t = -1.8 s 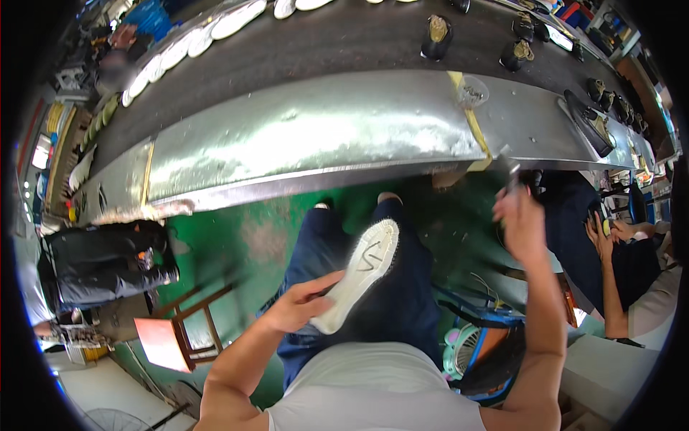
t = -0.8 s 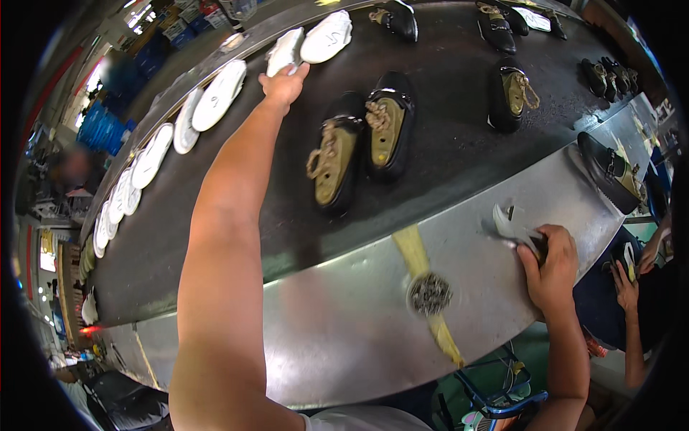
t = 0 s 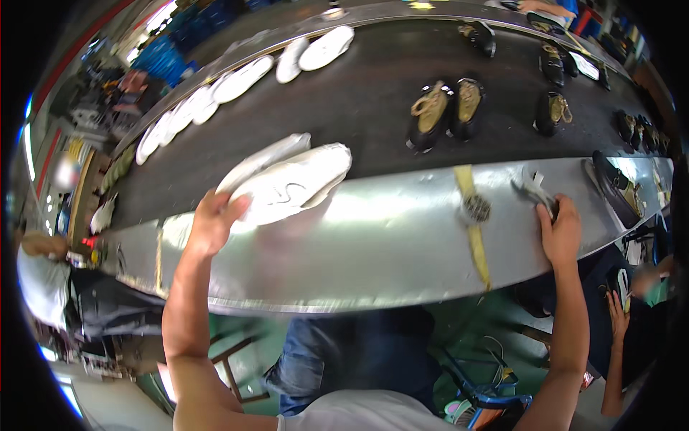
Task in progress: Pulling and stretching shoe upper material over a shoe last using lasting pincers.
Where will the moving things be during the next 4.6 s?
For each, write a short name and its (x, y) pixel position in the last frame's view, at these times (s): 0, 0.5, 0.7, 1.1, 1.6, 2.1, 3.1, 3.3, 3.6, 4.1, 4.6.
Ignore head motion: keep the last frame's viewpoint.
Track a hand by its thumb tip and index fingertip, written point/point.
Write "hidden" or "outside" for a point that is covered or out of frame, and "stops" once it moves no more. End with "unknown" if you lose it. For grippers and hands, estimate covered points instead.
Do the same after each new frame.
metal lasting pincers: (540, 196) (442, 340) (413, 377) (377, 356) (365, 338) (371, 387) (378, 369) (387, 379) (397, 378) (391, 400) (378, 394)
white shoe on last: (293, 185) (247, 277) (249, 287) (345, 391) (342, 392) (346, 390) (349, 389) (353, 392) (360, 387) (363, 381) (367, 369)
white shoe on last: (264, 159) (211, 248) stops
left hand: (246, 195)/(243, 200) (267, 241)/(246, 203) (272, 240)/(263, 211) (343, 374)/(337, 341) (338, 363)/(342, 343) (341, 359)/(345, 340) (350, 361)/(353, 345) (356, 368)/(360, 348) (367, 362)/(371, 341) (354, 396)/(363, 361) (348, 372)/(355, 356)
right hand: (544, 205)/(557, 197) (440, 352)/(438, 353) (399, 395)/(400, 385) (367, 378)/(373, 359) (354, 351)/(360, 342) (367, 398)/(362, 395) (377, 383)/(385, 377) (389, 391)/(397, 387) (386, 394)/(396, 394) (400, 413)/(396, 397) (394, 404)/(392, 395)

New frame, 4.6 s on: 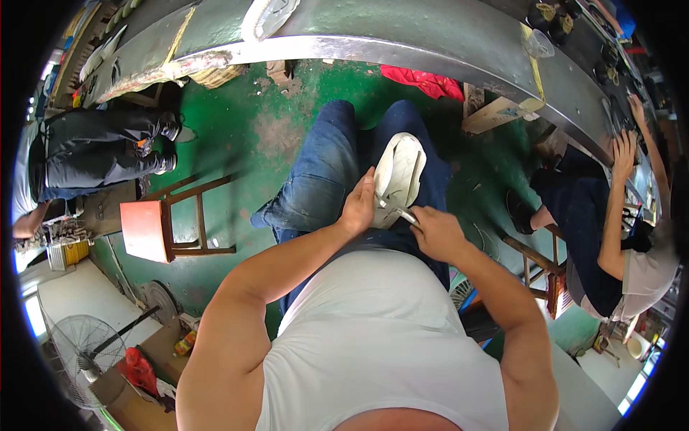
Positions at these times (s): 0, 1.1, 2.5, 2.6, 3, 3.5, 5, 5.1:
metal lasting pincers: (404, 214) (423, 175) (420, 203) (414, 203) (416, 204) (403, 190) (441, 192) (440, 190)
white shoe on last: (396, 180) (397, 179) (399, 191) (395, 189) (394, 183) (395, 175) (389, 164) (401, 94)
left hand: (372, 182)/(375, 173) (384, 204)/(376, 172) (376, 194)/(379, 188) (374, 186)/(382, 178) (390, 190)/(376, 163) (387, 188)/(386, 154) (363, 179)/(366, 146) (357, 116)/(360, 82)
right hand: (420, 231)/(420, 217) (427, 193)/(437, 196) (435, 227)/(443, 219) (427, 223)/(437, 217) (421, 220)/(426, 219) (398, 209)/(400, 211) (445, 196)/(431, 205) (446, 195)/(431, 204)

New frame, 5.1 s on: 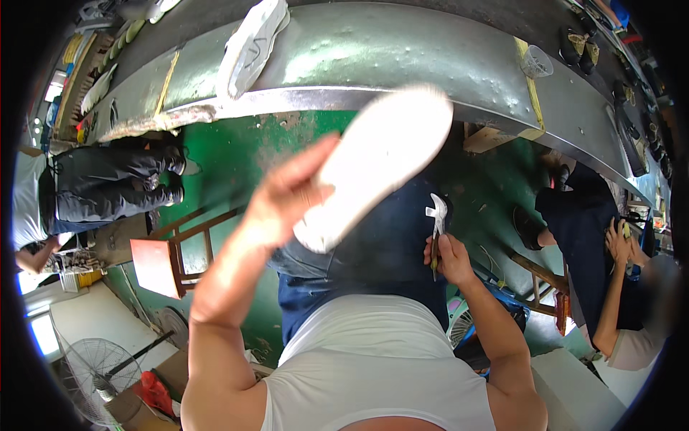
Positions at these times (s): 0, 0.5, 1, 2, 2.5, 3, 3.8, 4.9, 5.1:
metal lasting pincers: (437, 228) (437, 225) (435, 223) (383, 196) (429, 207) (410, 239) (398, 219) (420, 220) (438, 220)
white shoe on last: (374, 167) outside outside hidden hidden hidden hidden hidden hidden
white shoe on last: (253, 48) (255, 68) (259, 92) (376, 237) (368, 233) (373, 232) (370, 231) (388, 229) (395, 228)
left hand: (336, 182)/(340, 137) outside (248, 17)/(270, 22) (377, 223)/(390, 180) (368, 207)/(369, 177) (373, 202)/(377, 175) (368, 199)/(367, 176) (368, 239)/(378, 230) (374, 260)/(389, 228)
right hand: (443, 235)/(428, 243) (442, 228)/(426, 239) (437, 229)/(424, 237) (399, 212)/(398, 186) (419, 229)/(418, 222) (415, 245)/(398, 249) (407, 238)/(422, 238) (401, 244)/(416, 230) (423, 246)/(432, 234)

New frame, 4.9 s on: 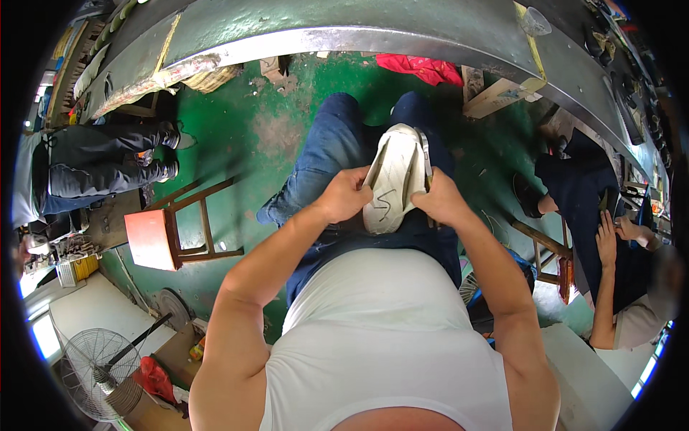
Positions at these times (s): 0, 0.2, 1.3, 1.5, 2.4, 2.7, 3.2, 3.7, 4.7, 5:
metal lasting pincers: (427, 167) (446, 167) (395, 200) (411, 197) (414, 150) (399, 182) (453, 178) (442, 195) (412, 174) (421, 184)
white shoe on last: (394, 179) (402, 176) (398, 163) (396, 166) (397, 166) (393, 171) (388, 146) (398, 175) (390, 170) (393, 175)
left hand: (376, 186)/(385, 177) (383, 206)/(397, 174) (362, 159)/(377, 163) (365, 160)/(370, 163) (389, 191)/(385, 163) (381, 189)/(367, 168) (375, 168)/(358, 119) (391, 171)/(387, 160) (386, 147)/(389, 144) (400, 149)/(396, 146)
right hand: (409, 191)/(423, 178) (432, 193)/(439, 183) (396, 221)/(406, 219) (413, 218)/(422, 219) (416, 157)/(427, 162) (403, 188)/(417, 194) (450, 180)/(446, 195) (444, 221)/(442, 219) (409, 194)/(416, 205) (422, 196)/(417, 205)

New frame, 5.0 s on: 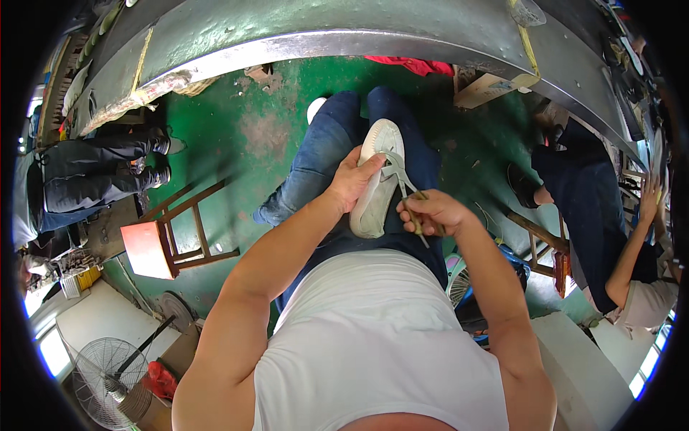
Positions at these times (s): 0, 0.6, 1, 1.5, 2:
metal lasting pincers: (406, 187) (403, 147) (405, 204) (410, 213) (426, 209)
left hand: (383, 152)/(381, 147) (392, 164)/(380, 153) (392, 167)/(384, 157) (388, 190)/(369, 149) (381, 221)/(353, 172)
right hand: (407, 201)/(402, 209) (408, 162)/(419, 170) (422, 222)/(421, 209) (425, 231)/(429, 221) (431, 238)/(439, 239)

